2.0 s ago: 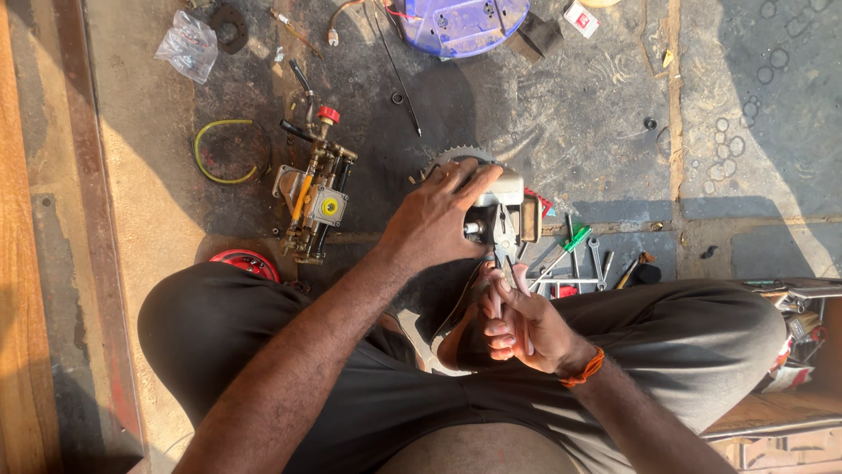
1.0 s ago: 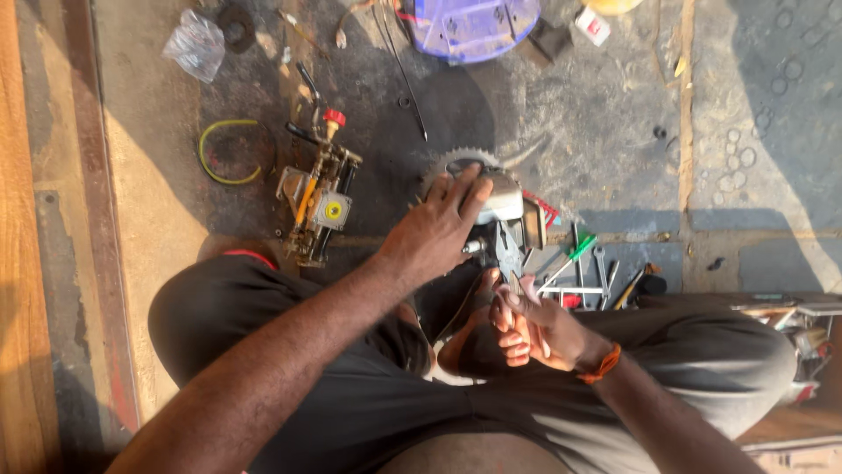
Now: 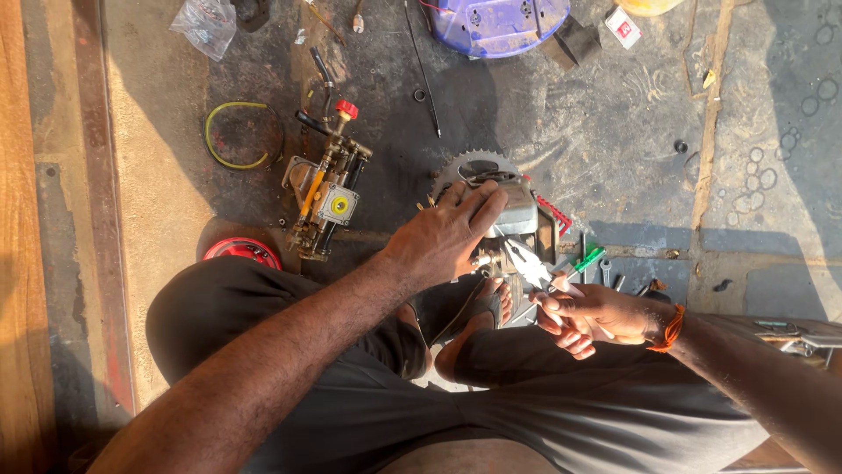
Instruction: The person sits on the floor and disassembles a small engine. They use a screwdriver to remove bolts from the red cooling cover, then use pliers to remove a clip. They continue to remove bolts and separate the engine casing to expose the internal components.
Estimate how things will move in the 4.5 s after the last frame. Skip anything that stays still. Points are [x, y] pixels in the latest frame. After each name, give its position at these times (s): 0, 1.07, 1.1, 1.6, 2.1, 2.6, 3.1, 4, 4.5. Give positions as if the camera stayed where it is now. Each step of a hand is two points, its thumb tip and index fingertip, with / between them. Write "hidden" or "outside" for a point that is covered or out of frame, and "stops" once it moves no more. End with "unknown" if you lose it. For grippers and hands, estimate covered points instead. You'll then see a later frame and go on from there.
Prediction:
pliers with pinkish handles: [546, 280] [545, 296] [550, 294] [666, 240] [652, 242] [657, 253] [663, 255] hidden hidden
left hand: [472, 249]/[496, 191] [483, 250]/[517, 167] [486, 250]/[520, 167] [490, 241]/[485, 200] [491, 231]/[482, 209] [547, 276]/[540, 244] outside [245, 233]/[239, 224] [239, 214]/[235, 209]
right hand: [546, 302]/[563, 324] [560, 336]/[527, 289] [566, 337]/[534, 284] [660, 255]/[663, 216] [650, 251]/[635, 231] [666, 248]/[648, 244] [686, 233]/[656, 237] [675, 336]/[660, 325] [549, 343]/[547, 336]

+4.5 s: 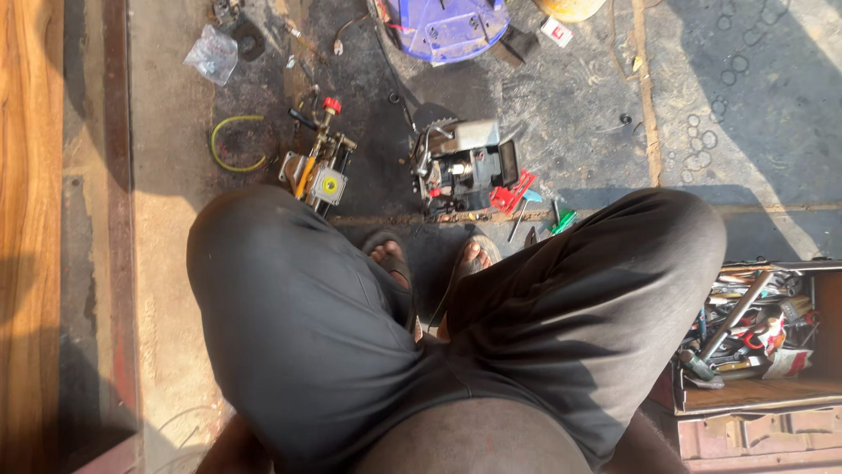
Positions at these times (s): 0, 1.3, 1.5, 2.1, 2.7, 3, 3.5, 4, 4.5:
teal T-handle driver: [524, 211] [524, 211] [524, 211] [539, 244] [681, 153] [565, 166] [557, 177] [550, 182] [549, 180]
small metal engine: [463, 166] [463, 166] [463, 166] [463, 166] [463, 166] [446, 161] stops
right hand: [544, 315]/[541, 312] [530, 251]/[542, 247] [503, 224]/[526, 203] [552, 258]/[564, 239] [713, 156]/[722, 141] [590, 161]/[585, 157] [577, 172]/[574, 172] [577, 177]/[573, 177] [555, 170]/[565, 184]

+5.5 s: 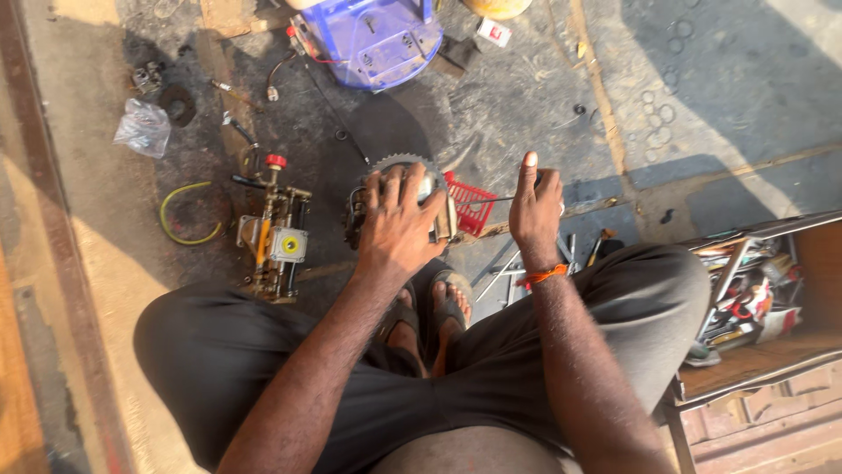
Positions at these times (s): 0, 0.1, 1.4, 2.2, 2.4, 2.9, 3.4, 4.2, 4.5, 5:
teal T-handle driver: [512, 198] [514, 197] [509, 175] [507, 170] [506, 171] [506, 171] [509, 174] [510, 168] [533, 177] [509, 187]
small metal engine: [401, 207] [400, 207] [396, 192] stops
left hand: [441, 236]/[436, 190] [442, 240]/[434, 194] [442, 216]/[434, 169] [442, 220]/[433, 169] [442, 216]/[433, 169] stops
right hand: [531, 154]/[531, 179] [549, 152]/[525, 182] [536, 151]/[510, 178] [533, 168]/[531, 157] [550, 162]/[540, 155] [551, 169]/[537, 159] [550, 165]/[529, 161] [520, 164]/[519, 156] [547, 151]/[546, 143] [513, 157]/[523, 181]

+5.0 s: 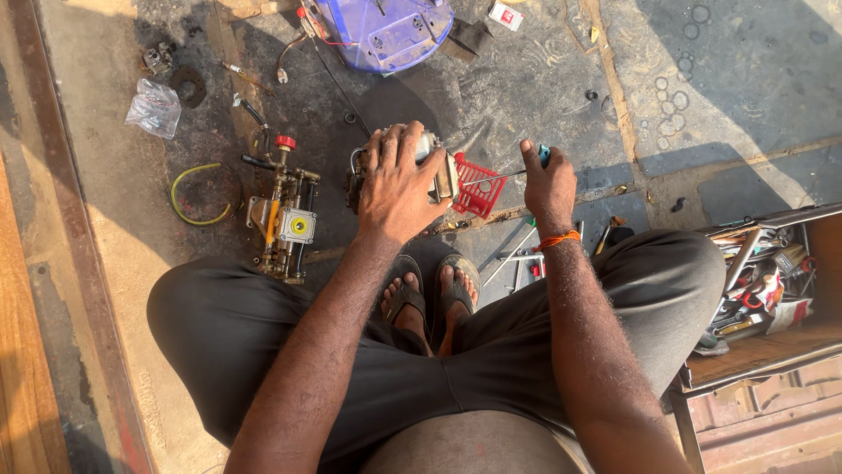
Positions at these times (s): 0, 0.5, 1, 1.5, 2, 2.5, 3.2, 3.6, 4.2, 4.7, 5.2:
teal T-handle driver: [518, 172] [516, 176] [504, 180] [492, 178] [490, 179] [517, 175] [517, 178] [516, 173] stops
left hand: [446, 197]/[436, 150] [448, 196]/[437, 150] [442, 196]/[431, 150] [427, 204]/[415, 156] [429, 202]/[417, 156] [451, 197]/[444, 152] [450, 197]/[443, 153] [447, 193]/[438, 147] [449, 196]/[441, 145] [451, 196]/[444, 143] [459, 205]/[448, 141]
right hand: [523, 141]/[532, 167] [519, 148]/[526, 178] [506, 153]/[525, 177] [498, 151]/[510, 179] [497, 148]/[513, 156] [524, 143]/[532, 166] [534, 127]/[547, 169] [591, 126]/[547, 159] [549, 163]/[544, 151] [565, 157]/[552, 159] [562, 159]/[551, 157]

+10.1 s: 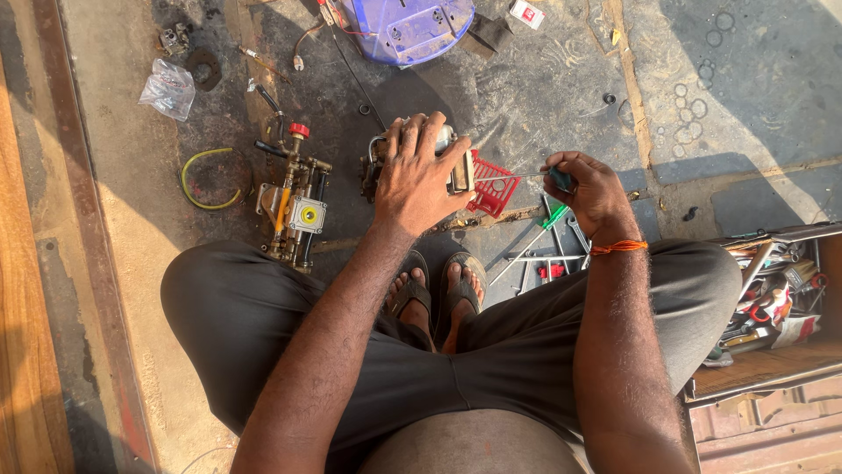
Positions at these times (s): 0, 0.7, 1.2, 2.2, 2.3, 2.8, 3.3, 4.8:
teal T-handle driver: [533, 175] [533, 171] [533, 172] [533, 173] [535, 171] [535, 172] [534, 174] [527, 159]
right hand: [563, 156]/[552, 159] [570, 161]/[559, 153] [560, 163]/[555, 152] [568, 164]/[563, 152] [565, 163]/[566, 154] [570, 160]/[568, 152] [561, 166]/[555, 155] [548, 136]/[542, 141]

